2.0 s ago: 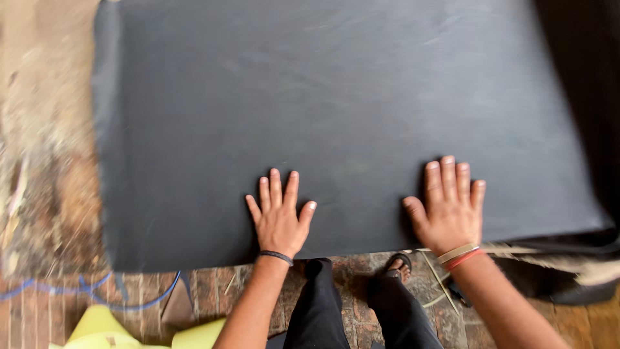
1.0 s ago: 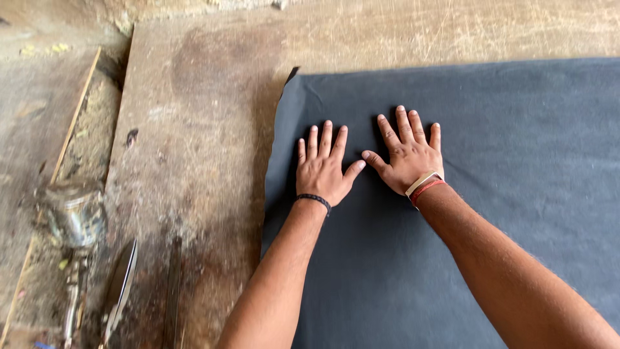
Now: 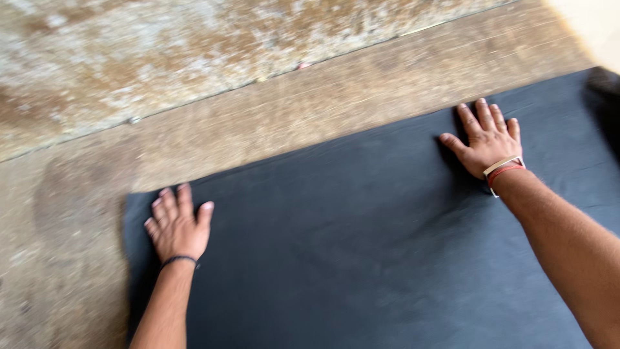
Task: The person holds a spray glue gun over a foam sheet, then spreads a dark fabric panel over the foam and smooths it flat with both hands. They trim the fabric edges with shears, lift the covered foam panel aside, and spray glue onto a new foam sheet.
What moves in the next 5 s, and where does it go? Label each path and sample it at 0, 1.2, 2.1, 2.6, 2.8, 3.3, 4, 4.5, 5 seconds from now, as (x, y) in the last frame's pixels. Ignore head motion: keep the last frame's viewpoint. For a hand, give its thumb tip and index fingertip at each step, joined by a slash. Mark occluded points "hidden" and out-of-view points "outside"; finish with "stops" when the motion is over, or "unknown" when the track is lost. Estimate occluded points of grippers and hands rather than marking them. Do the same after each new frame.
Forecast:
dark fabric-covered foam panel: (378, 242) (537, 345) outside outside outside (164, 278) (204, 327) outside outside
left hand: (214, 203)/(186, 183) (459, 268)/(439, 223) outside outside (240, 312)/(208, 286) (224, 273)/(193, 242) (216, 268)/(195, 241) outside outside
right hand: (439, 136)/(461, 102) outside outside outside/(255, 308) (224, 298)/(227, 254) (183, 211)/(190, 174) (214, 251)/(217, 219) outside outside

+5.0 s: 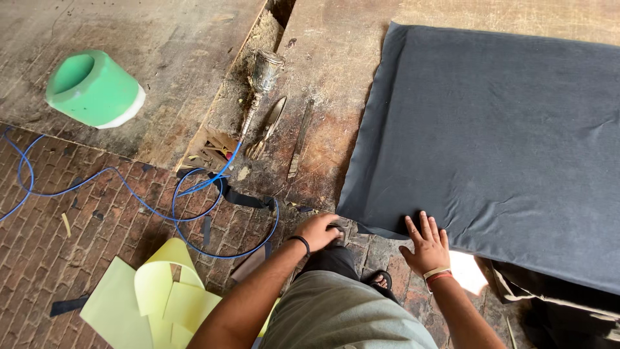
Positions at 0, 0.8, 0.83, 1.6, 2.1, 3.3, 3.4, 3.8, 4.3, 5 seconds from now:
large metal shears: (267, 129) (275, 136) (275, 136) (365, 232) (361, 315) (369, 290) (369, 291) (367, 261) (373, 221) (390, 150)
dark fabric-covered foam panel: (504, 150) (504, 150) (504, 150) (504, 150) (474, 197) (481, 195) (482, 193) (492, 188) (509, 179) (518, 174)
left hand: (337, 230)/(337, 216) (275, 164)/(271, 144) (275, 162)/(271, 143) (368, 257)/(375, 245) (358, 240)/(359, 236) (356, 235)/(357, 235) (356, 235)/(357, 235) (357, 235)/(358, 235) (355, 235)/(357, 234) (373, 157)/(380, 149)
right hand: (399, 245)/(406, 214) (388, 251)/(387, 245) (385, 255)/(384, 248) (351, 264)/(339, 264) (348, 337)/outside (359, 313)/(359, 335) (360, 313)/(361, 336) (353, 282)/(352, 297) (362, 236)/(360, 253) (376, 181)/(376, 197)

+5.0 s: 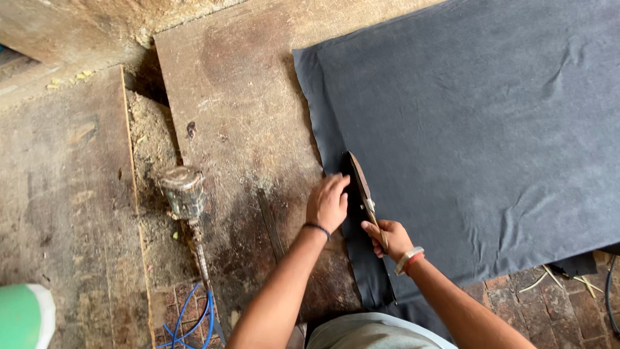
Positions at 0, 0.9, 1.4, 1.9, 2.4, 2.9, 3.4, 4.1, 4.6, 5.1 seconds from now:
large metal shears: (367, 202) (333, 82) (413, 183) (520, 252) outside outside outside outside outside outside
narrow dark fabric strip: hidden (351, 194) (349, 197) (342, 191) (346, 164) stops
left hand: (344, 194)/(346, 180) (353, 188)/(343, 156) (354, 194)/(340, 154) (341, 200)/(341, 191) (460, 257)/(442, 222) (559, 227)/(558, 196) outside outside outside outside
right hand: (363, 222)/(372, 237) (329, 102)/(336, 117) (407, 203)/(413, 220) (505, 278)/(500, 292) outside outside outside outside outside outside

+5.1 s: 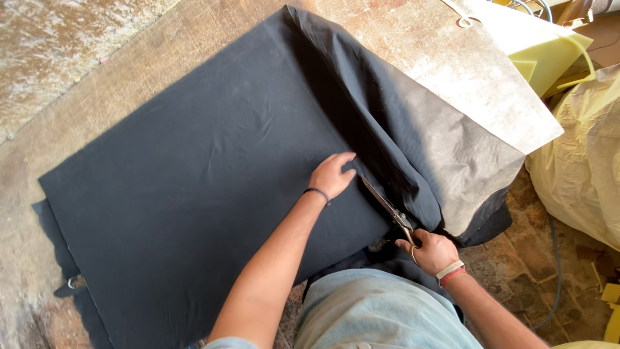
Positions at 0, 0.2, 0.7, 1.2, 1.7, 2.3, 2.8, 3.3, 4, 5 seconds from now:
large metal shears: (398, 216) (387, 204) (341, 143) (331, 124) (320, 95) (293, 55) (358, 62) (461, 131) (428, 169) (341, 211)
large dark fabric offcut: hidden hidden hidden hidden hidden hidden (396, 109) (482, 128) (451, 137) (437, 149)
left hand: (353, 172)/(353, 157) (397, 137)/(391, 114) (422, 128)/(415, 106) (389, 118)/(384, 102) (298, 119)/(268, 97) (307, 130)/(274, 107) (307, 130)/(275, 107) (308, 143)/(280, 117) (387, 204)/(392, 217) (395, 208)/(393, 215)
right hand: (397, 241)/(414, 244) (385, 225)/(402, 229) (361, 177)/(366, 177) (343, 152)/(350, 132) (319, 119)/(341, 123) (290, 78)/(312, 83) (345, 75)/(365, 79) (454, 152)/(478, 155) (461, 181)/(474, 170) (362, 213)/(373, 203)

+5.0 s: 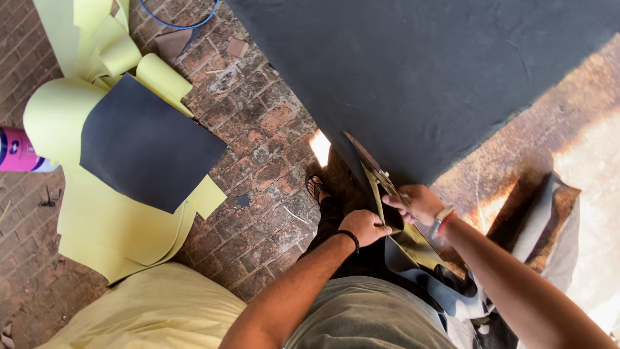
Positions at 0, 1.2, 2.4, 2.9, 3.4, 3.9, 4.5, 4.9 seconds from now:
large metal shears: (382, 177) (349, 137) (249, 15) outside (258, 24) (265, 41) (249, 52) (212, 65)
large dark fabric offcut: (475, 271) (275, 107) (228, 24) (215, 2) (195, 3) outside stops
left hand: (390, 232)/(380, 230) (330, 114)/(331, 115) (305, 134)/(302, 136) (299, 137)/(296, 139) (280, 136)/(277, 131) (223, 18)/(209, 6) outside (205, 18)/(210, 9)
right hand: (384, 199)/(395, 209) (353, 161)/(363, 169) (251, 31)/(266, 47) outside (261, 41)/(276, 55) (263, 64)/(284, 72) (234, 73)/(259, 74) (201, 66)/(227, 68)

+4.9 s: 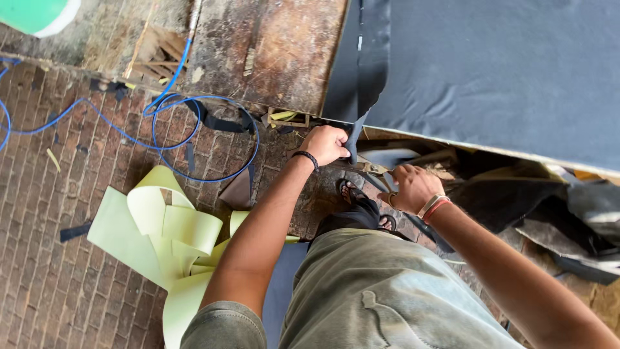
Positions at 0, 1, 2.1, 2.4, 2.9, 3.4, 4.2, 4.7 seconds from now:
large metal shears: (386, 189) (454, 260) outside outside outside outside (560, 271) (572, 289)
dark fabric-covered foam panel: (499, 68) (499, 68) (499, 68) (499, 68) (499, 68) (499, 68) (502, 56) (508, 59)
large dark fabric offcut: (528, 208) (590, 257) (552, 272) (555, 279) (581, 309) stops
narrow dark fabric strip: (368, 73) (453, 132) outside outside outside outside stops
left hand: (347, 155)/(344, 144) (477, 218)/(480, 212) outside outside outside (528, 210)/(519, 210) (460, 146)/(457, 153) (489, 119)/(489, 125)
right hand: (381, 197)/(399, 181) (436, 284)/(446, 292) outside outside outside outside (527, 280)/(513, 295) (541, 298)/(525, 311)

